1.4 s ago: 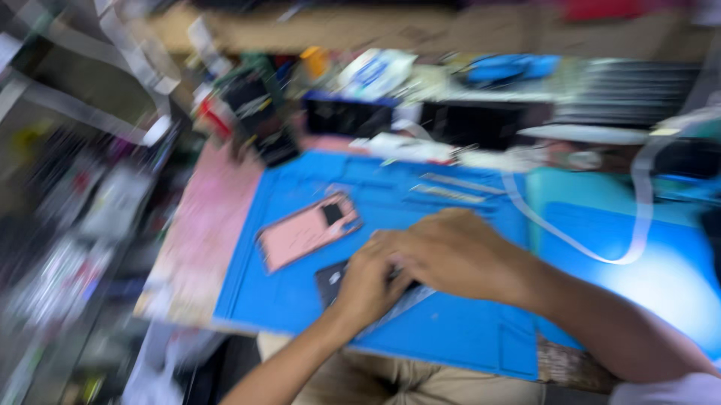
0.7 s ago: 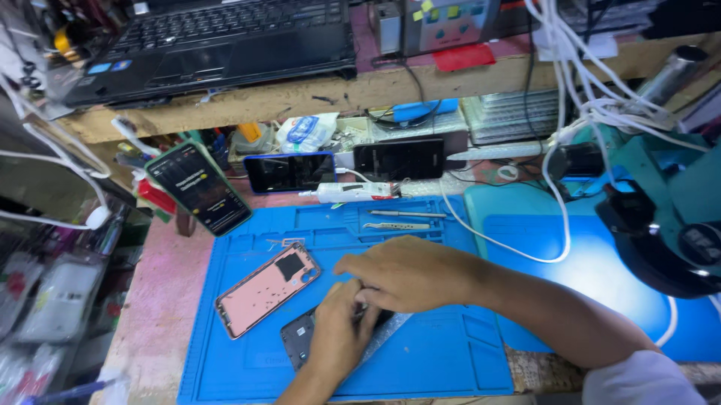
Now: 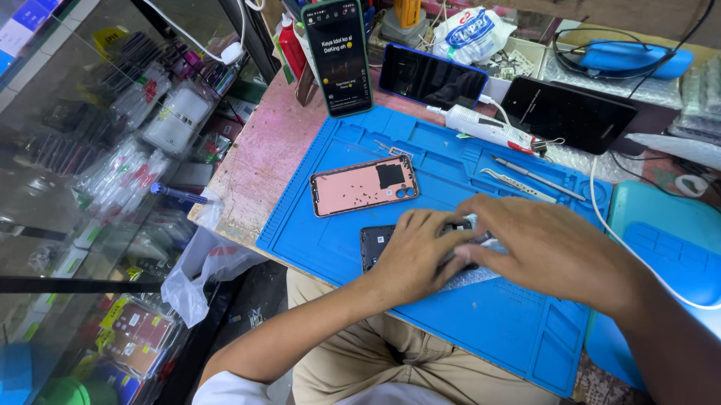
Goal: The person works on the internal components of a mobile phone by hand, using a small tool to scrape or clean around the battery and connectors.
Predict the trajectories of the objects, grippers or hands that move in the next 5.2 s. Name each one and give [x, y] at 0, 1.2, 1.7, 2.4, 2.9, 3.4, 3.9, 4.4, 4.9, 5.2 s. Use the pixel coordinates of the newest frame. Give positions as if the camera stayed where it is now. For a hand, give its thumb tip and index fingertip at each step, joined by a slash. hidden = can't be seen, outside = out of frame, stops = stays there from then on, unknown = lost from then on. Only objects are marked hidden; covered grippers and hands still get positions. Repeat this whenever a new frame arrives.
small metal scraping tool: [484, 239] [501, 213] [507, 217] [474, 216] [473, 216] [473, 215] [473, 214] [475, 220] [479, 226] [481, 230]
left hand: [467, 262]/[471, 232] [436, 237]/[436, 228] [380, 198]/[395, 177] [456, 265]/[469, 225] [480, 246]/[478, 236] [484, 252]/[491, 237] [483, 252]/[483, 235] [476, 257]/[480, 236] [477, 254]/[479, 235] [478, 262]/[469, 223]
right hand: [471, 253]/[467, 217] [491, 224]/[503, 201] [497, 220]/[517, 208] [475, 236]/[491, 229] [484, 236]/[493, 226] [482, 236]/[483, 218] [480, 237]/[478, 217] [474, 239]/[474, 218] [473, 243]/[484, 225] [473, 238]/[475, 214]

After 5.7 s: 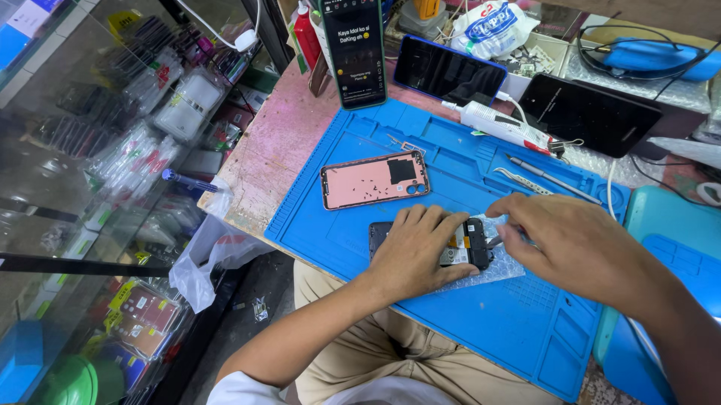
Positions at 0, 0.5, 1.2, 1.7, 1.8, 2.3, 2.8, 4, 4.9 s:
small metal scraping tool: [497, 240] [505, 235] [503, 242] [491, 255] [490, 255] hidden hidden hidden hidden
left hand: [472, 277]/[466, 214] [472, 276]/[463, 202] [423, 216]/[420, 208] [439, 264]/[439, 229] [440, 270]/[440, 232] [464, 265]/[474, 235] [483, 265]/[479, 245] stops
right hand: [497, 240]/[494, 212] [506, 240]/[502, 213] [505, 242]/[521, 228] [491, 257]/[504, 248] [490, 257]/[503, 249] [486, 258]/[481, 236] [481, 253]/[471, 230] [487, 267]/[477, 243] [491, 268]/[483, 250]

